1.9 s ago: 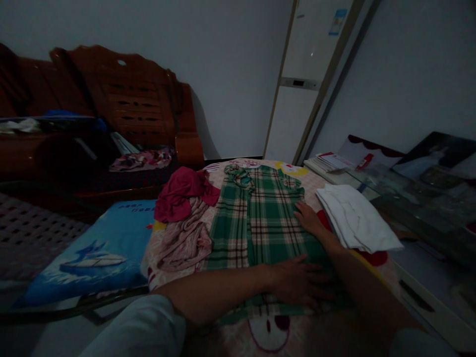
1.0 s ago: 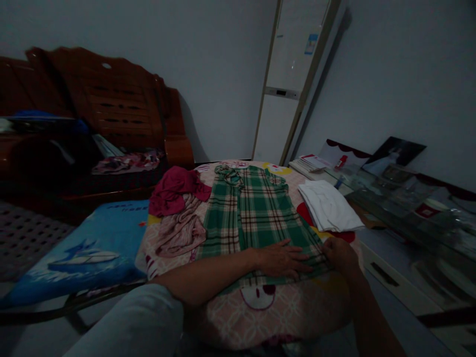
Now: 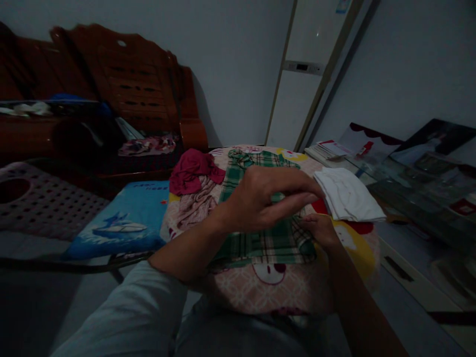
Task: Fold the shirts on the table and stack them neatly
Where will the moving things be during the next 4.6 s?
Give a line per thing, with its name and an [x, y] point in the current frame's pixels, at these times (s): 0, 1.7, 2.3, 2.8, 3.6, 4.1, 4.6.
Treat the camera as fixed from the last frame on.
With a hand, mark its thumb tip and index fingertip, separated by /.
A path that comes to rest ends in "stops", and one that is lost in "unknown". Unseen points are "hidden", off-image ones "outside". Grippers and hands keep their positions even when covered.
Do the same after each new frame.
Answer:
green plaid shirt: [260, 233] [260, 198] stops
left hand: [313, 197]/[318, 198] [291, 230]/[291, 236] [285, 234]/[281, 240] [277, 237]/[272, 243] [274, 231]/[261, 234] [275, 237]/[262, 236] [278, 228]/[265, 229]

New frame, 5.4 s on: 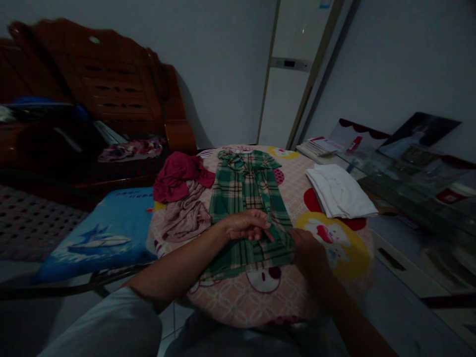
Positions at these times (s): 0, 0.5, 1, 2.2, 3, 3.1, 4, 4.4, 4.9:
left hand: [273, 229]/[263, 228] [271, 255]/[263, 253] [239, 241]/[237, 242] [215, 261]/[219, 265] [231, 231]/[230, 235] [244, 207]/[244, 211] [250, 177]/[248, 173] [260, 184]/[260, 181] [243, 227]/[238, 230]
right hand: [294, 244]/[286, 234] [308, 256]/[298, 253] [296, 254]/[287, 254] [265, 251]/[264, 255] [263, 238]/[266, 246] [267, 236]/[269, 241] [262, 242]/[268, 246] [263, 242]/[268, 245] [288, 257]/[278, 246]

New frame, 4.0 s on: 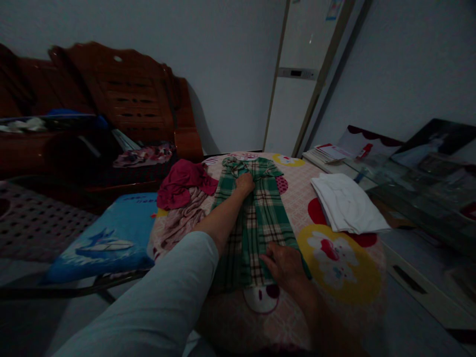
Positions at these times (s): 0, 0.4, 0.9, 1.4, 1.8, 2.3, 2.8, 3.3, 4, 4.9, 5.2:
green plaid shirt: [253, 210] [253, 211] [250, 211] [250, 211] [249, 204] [248, 189] [251, 193] [264, 226] [260, 230] stops
left hand: [253, 185]/[251, 180] [263, 192]/[264, 188] [243, 238]/[238, 240] [236, 282]/[241, 279] [231, 242]/[245, 246] [234, 214]/[241, 207] [233, 218]/[243, 220] [253, 211]/[257, 214] [233, 179]/[233, 179] [237, 177]/[240, 170] [234, 176]/[234, 170]
right hand: [263, 255]/[268, 259] [263, 255]/[269, 258] [289, 273]/[278, 261] [281, 275]/[268, 268] [280, 240]/[268, 240] [276, 205]/[266, 199] [287, 216]/[281, 218] [294, 237]/[296, 246] [254, 186]/[252, 185] [270, 194]/[265, 189] [271, 190]/[267, 189]

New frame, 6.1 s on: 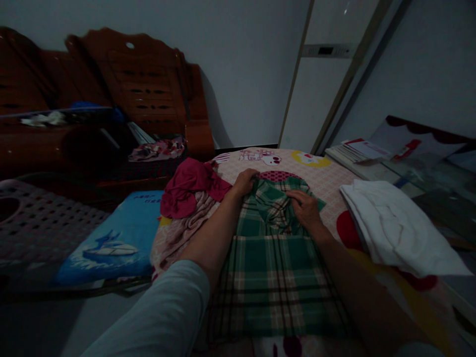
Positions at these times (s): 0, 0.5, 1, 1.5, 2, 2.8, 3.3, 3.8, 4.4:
left hand: [251, 181]/[260, 174] [258, 182]/[263, 176] [279, 196]/[275, 200] [276, 192]/[272, 193] [282, 195]/[281, 196] [246, 180]/[252, 177] stops
right hand: [294, 200]/[284, 196] [292, 200]/[280, 195] [284, 200]/[280, 193] [290, 204]/[283, 193] [287, 205]/[286, 202] [286, 198]/[288, 205] [289, 201]/[287, 193] [295, 201]/[293, 197] [300, 199]/[298, 197]

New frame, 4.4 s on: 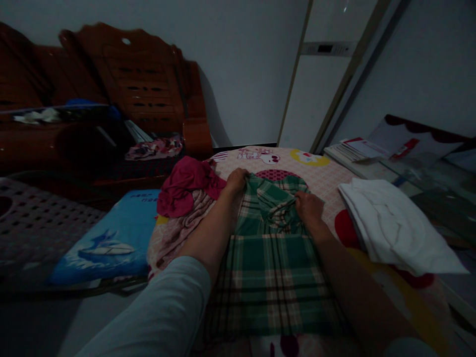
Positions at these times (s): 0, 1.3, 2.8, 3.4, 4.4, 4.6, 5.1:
left hand: [243, 178]/[249, 175] [256, 167]/[257, 164] [283, 190]/[288, 186] [278, 197]/[279, 197] [288, 222]/[285, 221] [284, 222]/[284, 221] [291, 187]/[286, 187]
right hand: [298, 198]/[296, 196] [322, 193]/[317, 191] [309, 189]/[307, 187] [312, 189]/[311, 188] [299, 201]/[295, 195] [299, 202]/[295, 195] [305, 199]/[302, 195]

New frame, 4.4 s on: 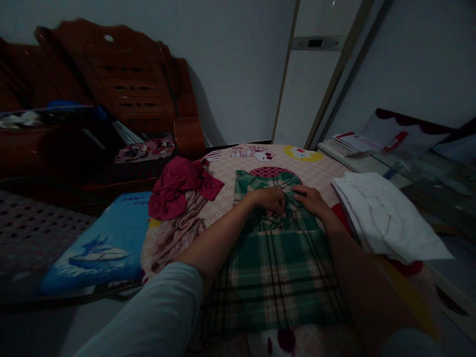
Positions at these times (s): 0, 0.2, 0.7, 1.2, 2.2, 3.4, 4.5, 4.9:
green plaid shirt: [271, 238] [271, 239] [271, 237] [277, 245] [276, 246] [274, 204] [273, 211] [275, 214]
left hand: [283, 219]/[280, 217] [279, 219]/[279, 218] [283, 183]/[278, 183] [268, 219]/[268, 214] [252, 248]/[254, 239] [252, 170]/[256, 161] [229, 225]/[222, 233] [235, 225]/[227, 230]
right hand: [294, 197]/[290, 191] [294, 198]/[290, 192] [299, 195]/[296, 191] [301, 228]/[299, 228] [303, 245]/[302, 241] [289, 169]/[289, 166] [322, 229]/[332, 243] [323, 228]/[327, 230]

